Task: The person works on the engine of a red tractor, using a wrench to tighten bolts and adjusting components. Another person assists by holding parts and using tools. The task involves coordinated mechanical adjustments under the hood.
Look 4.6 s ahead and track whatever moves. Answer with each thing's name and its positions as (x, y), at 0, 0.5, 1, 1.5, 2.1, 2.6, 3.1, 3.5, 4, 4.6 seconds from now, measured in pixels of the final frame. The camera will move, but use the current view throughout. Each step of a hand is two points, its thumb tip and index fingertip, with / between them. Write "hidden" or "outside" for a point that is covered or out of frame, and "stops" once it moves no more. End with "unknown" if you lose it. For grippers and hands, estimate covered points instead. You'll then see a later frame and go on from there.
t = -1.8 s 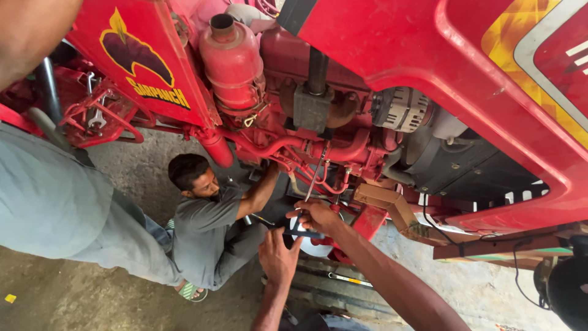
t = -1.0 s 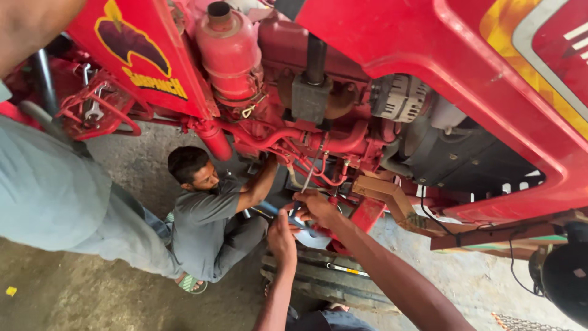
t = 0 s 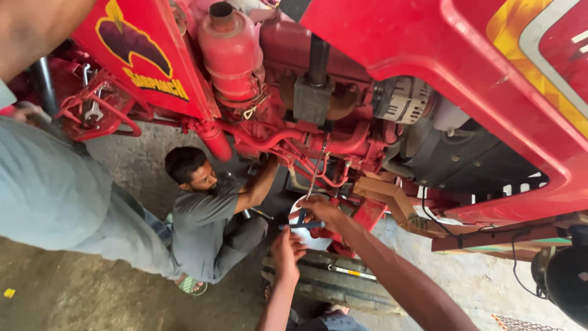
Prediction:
T-handle socket wrench with blue handle: (305, 204) (305, 205) (300, 202) (300, 206) (306, 209) (313, 189) (306, 125) (334, 235) (348, 279) (359, 268)
left hand: (286, 227)/(292, 232) (293, 219)/(300, 223) (294, 222)/(292, 223) (291, 228)/(279, 222) (287, 229)/(284, 228) (314, 200)/(304, 192) (311, 132)/(301, 139) (326, 271)/(331, 255) (298, 290)/(301, 284) (321, 300)/(322, 294)
right hand: (300, 202)/(296, 207) (299, 202)/(295, 209) (297, 195)/(292, 200) (299, 196)/(295, 200) (305, 195)/(301, 202) (310, 177)/(304, 185) (311, 133)/(302, 136) (331, 239)/(328, 238) (351, 290)/(349, 286) (367, 276)/(358, 261)

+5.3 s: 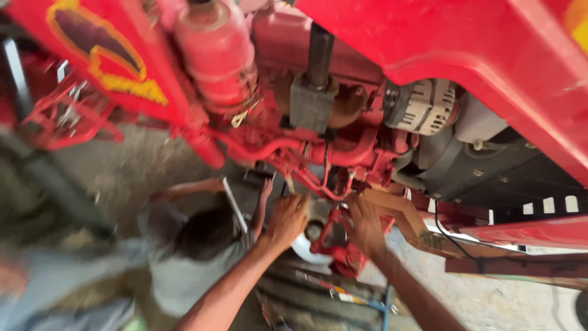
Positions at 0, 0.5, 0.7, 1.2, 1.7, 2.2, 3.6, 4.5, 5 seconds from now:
curved red pipe with hose coupling: (283, 143) (266, 139) (269, 139) (272, 141) (274, 145) (262, 138) (283, 138) (280, 138) (278, 141)
left hand: (307, 216)/(307, 197) (303, 166)/(308, 142) (291, 161)/(295, 142) (286, 150)/(291, 137) (294, 144)/(292, 144) (283, 138)/(282, 136) (311, 155)/(318, 139) (319, 155)/(316, 135) (306, 150)/(310, 139)
right hand: (343, 220)/(349, 198) (305, 167)/(325, 141) (305, 165)/(321, 138) (309, 167)/(322, 142) (287, 164)/(302, 152) (294, 164)/(301, 145) (321, 168)/(331, 142) (320, 164)/(325, 142) (318, 168)/(322, 142)

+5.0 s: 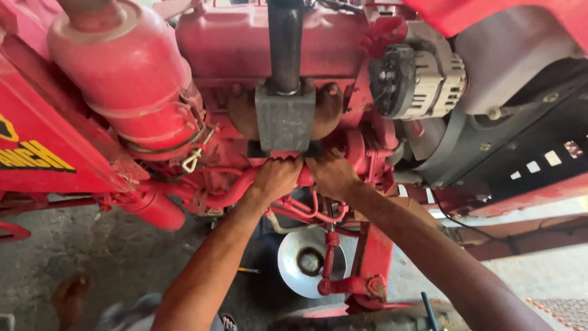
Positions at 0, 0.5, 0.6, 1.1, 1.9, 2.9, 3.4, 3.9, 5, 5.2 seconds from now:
left hand: (293, 172)/(294, 159) (295, 173)/(297, 157) (297, 173)/(298, 154) (324, 186)/(300, 158) (323, 177)/(309, 166) (314, 187)/(309, 162) (300, 183)/(304, 164) (303, 171)/(302, 156) (286, 175)/(287, 160) (285, 175)/(285, 166)
right hand: (313, 190)/(310, 159) (312, 188)/(306, 156) (311, 188)/(309, 155) (335, 189)/(329, 159) (330, 183)/(322, 160) (320, 190)/(317, 154) (322, 191)/(319, 167) (318, 181)/(312, 156) (311, 197)/(303, 173) (309, 194)/(306, 174)

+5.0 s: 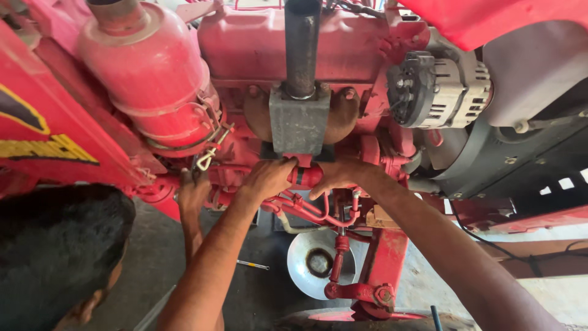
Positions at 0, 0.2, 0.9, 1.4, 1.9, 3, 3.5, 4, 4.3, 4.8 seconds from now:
curved red pipe with hose coupling: (262, 173) (260, 175) (261, 180) (261, 174) (262, 176) (273, 174) (277, 174) (280, 169) (273, 175) (263, 180)
left hand: (290, 178)/(292, 162) (288, 178)/(290, 169) (287, 173)/(287, 170) (285, 158)/(279, 164) (284, 150)/(276, 160) (292, 164)/(297, 163) (294, 166)/(303, 164) (292, 169)/(302, 160) (282, 173)/(298, 154) (278, 175)/(291, 176)
right hand: (312, 201)/(307, 177) (311, 198)/(310, 178) (317, 202)/(317, 164) (313, 188)/(317, 155) (315, 192)/(317, 156) (322, 192)/(327, 170) (338, 194)/(339, 177) (339, 198)/(345, 179) (345, 196)/(343, 177) (345, 199)/(338, 183)

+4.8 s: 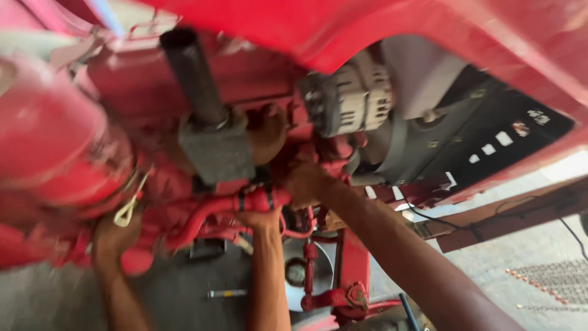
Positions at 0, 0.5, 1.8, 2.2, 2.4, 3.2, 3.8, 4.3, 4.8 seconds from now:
curved red pipe with hose coupling: (213, 204) (215, 199) (221, 197) (221, 199) (223, 197) (224, 196) (225, 197) (212, 201) (215, 198)
left hand: (229, 194)/(243, 192) (235, 195)/(242, 183) (252, 175)/(250, 176) (252, 176)/(247, 176) (251, 182)/(249, 177) (251, 175)/(251, 174) (254, 176)/(248, 176) (262, 207)/(250, 187) (265, 197)/(254, 179)
right hand: (298, 203)/(289, 188) (295, 203)/(287, 178) (300, 195)/(296, 178) (302, 196)/(287, 173) (299, 200)/(297, 177) (299, 196)/(289, 173) (297, 202)/(285, 175) (278, 213)/(265, 182) (275, 205)/(266, 177)

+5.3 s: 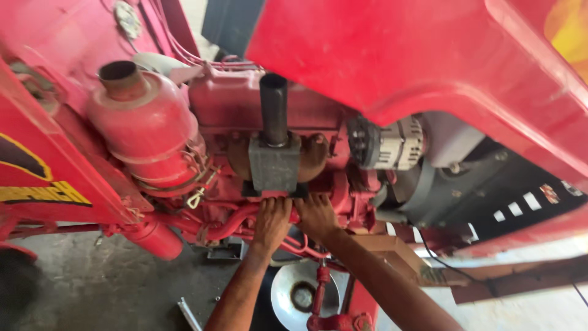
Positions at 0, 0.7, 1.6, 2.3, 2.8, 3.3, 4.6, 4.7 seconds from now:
curved red pipe with hose coupling: (254, 209) (253, 213) (247, 217) (245, 217) (249, 213) (247, 213) (247, 216) (245, 220)
left hand: (290, 215)/(287, 201) (285, 224)/(285, 215) (291, 229)/(290, 201) (302, 229)/(289, 196) (305, 221)/(294, 202) (302, 219)/(291, 211) (282, 207)/(277, 205) (284, 204)/(276, 202)
right hand: (296, 219)/(294, 197) (302, 230)/(297, 208) (305, 230)/(304, 207) (303, 229)/(304, 211) (305, 225)/(309, 208) (301, 224)/(307, 206) (302, 235)/(305, 216) (302, 236)/(302, 213)

